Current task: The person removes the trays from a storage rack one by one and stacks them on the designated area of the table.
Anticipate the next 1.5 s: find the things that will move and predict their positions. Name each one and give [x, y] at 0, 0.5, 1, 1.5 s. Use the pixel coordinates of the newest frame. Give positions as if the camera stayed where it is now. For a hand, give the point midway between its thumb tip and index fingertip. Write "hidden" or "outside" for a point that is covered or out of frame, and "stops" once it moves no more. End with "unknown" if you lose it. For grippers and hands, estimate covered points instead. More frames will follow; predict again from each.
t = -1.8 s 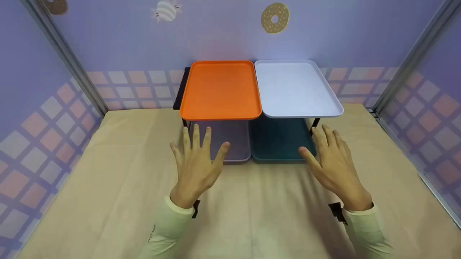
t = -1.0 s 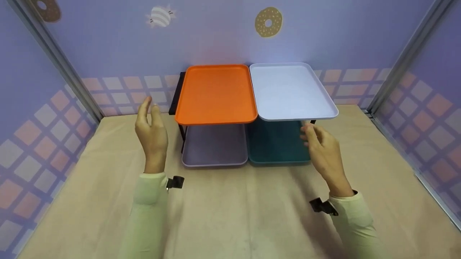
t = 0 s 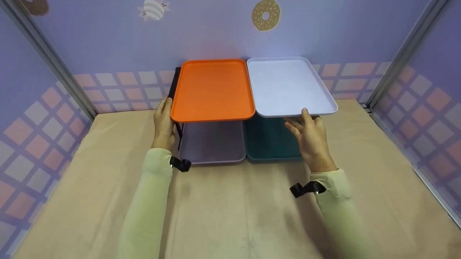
right hand: [301, 106] [304, 106] [313, 106] [319, 110]

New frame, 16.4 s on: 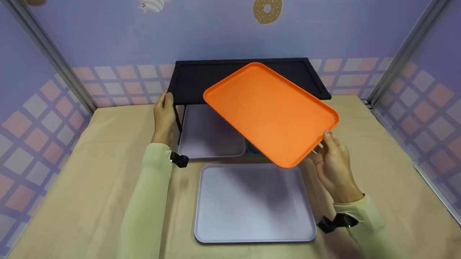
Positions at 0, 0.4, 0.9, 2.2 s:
orange tray: hidden [279, 120] [284, 128] [275, 153]

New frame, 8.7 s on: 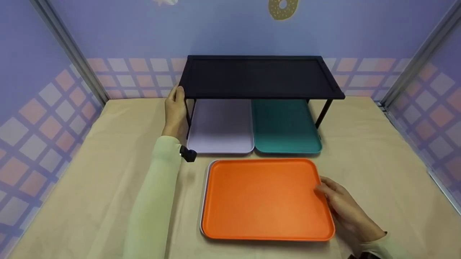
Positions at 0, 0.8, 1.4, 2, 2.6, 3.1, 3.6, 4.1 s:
right hand: [311, 176] [312, 181] [309, 183] [315, 161] [306, 150] [309, 139] [307, 129] [308, 130]

